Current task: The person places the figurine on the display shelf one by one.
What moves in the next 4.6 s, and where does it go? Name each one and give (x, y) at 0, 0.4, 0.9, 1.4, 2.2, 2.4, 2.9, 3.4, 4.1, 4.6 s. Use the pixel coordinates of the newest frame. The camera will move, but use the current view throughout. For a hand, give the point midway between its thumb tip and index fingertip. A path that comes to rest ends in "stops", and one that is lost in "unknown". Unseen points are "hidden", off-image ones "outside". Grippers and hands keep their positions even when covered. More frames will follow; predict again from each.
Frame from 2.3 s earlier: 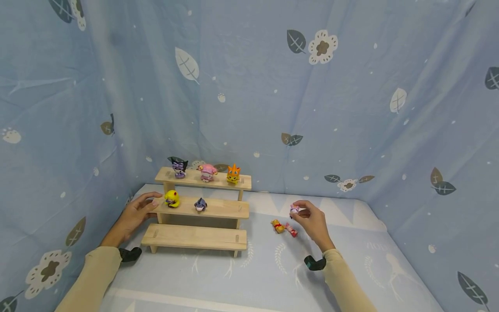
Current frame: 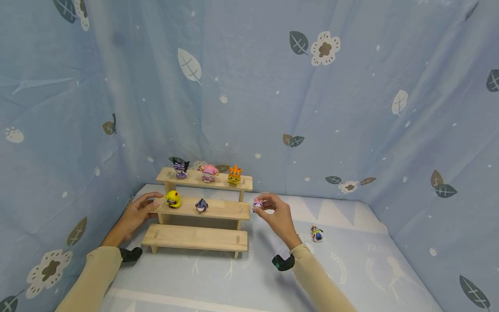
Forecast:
white and purple figurine with pink bow: (257, 205) (248, 205) (235, 204) (230, 205) stops
right hand: (253, 204) (245, 204) (230, 203) (225, 204) (224, 205) (226, 205) (245, 207) (272, 213) (306, 223) (318, 234)

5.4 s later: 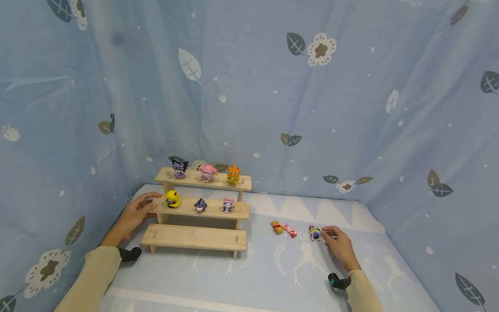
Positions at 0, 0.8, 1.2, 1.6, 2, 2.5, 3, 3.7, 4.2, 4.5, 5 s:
yellow, white and blue figurine: (314, 233) (313, 232) (315, 231) (316, 227) (318, 227) (316, 227) (313, 228) (306, 223) (296, 221) (290, 221) (277, 222)
right hand: (320, 232) (308, 229) (309, 230) (311, 226) (312, 227) (311, 226) (308, 227) (301, 224) (293, 220) (286, 220) (275, 221)

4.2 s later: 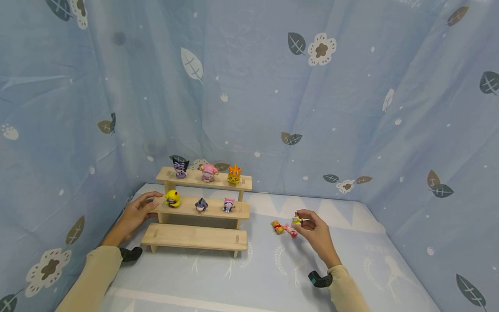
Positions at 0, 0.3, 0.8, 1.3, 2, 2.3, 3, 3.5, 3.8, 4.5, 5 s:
yellow, white and blue figurine: (297, 220) (291, 221) (278, 222) (271, 225) (253, 228) (243, 230) (219, 232) (198, 235) (188, 235) (172, 230) (167, 229)
right hand: (293, 220) (287, 220) (276, 221) (266, 224) (248, 227) (238, 230) (213, 232) (192, 235) (180, 235) (165, 230) (161, 229)

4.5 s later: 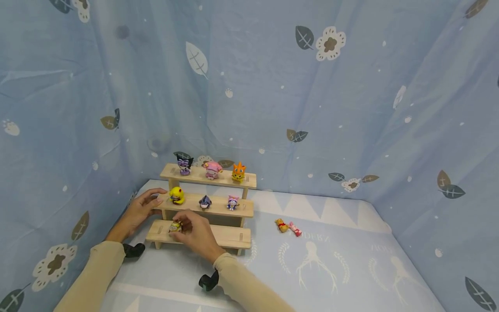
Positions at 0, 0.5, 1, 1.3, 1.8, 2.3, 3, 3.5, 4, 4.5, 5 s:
right hand: (169, 227) (165, 227) (164, 225) (166, 225) (186, 226) (227, 223) (281, 219) (297, 224) (293, 223) (290, 227) (294, 228)

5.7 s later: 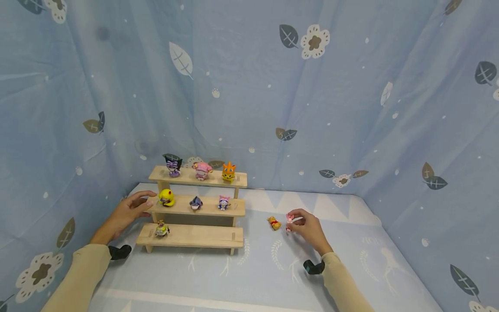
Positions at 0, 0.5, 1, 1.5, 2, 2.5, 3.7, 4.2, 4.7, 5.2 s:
pink Piglet figurine: (289, 222) (286, 221) (280, 221) (274, 221) (268, 221) (262, 223) (246, 227) (235, 230) (225, 231) (212, 232)
right hand: (285, 221) (282, 221) (277, 222) (270, 221) (264, 222) (258, 223) (242, 227) (230, 229) (220, 230) (206, 232)

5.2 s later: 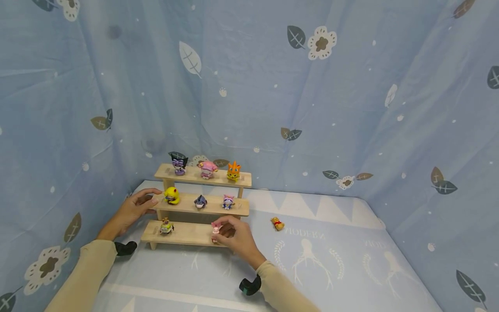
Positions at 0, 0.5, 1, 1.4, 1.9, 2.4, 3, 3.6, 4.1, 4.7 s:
pink Piglet figurine: (216, 231) (203, 229) (197, 228) stops
right hand: (211, 231) (198, 230) (192, 228) (190, 229) (191, 229) (209, 227) (239, 224) (266, 219) (276, 219) (272, 220)

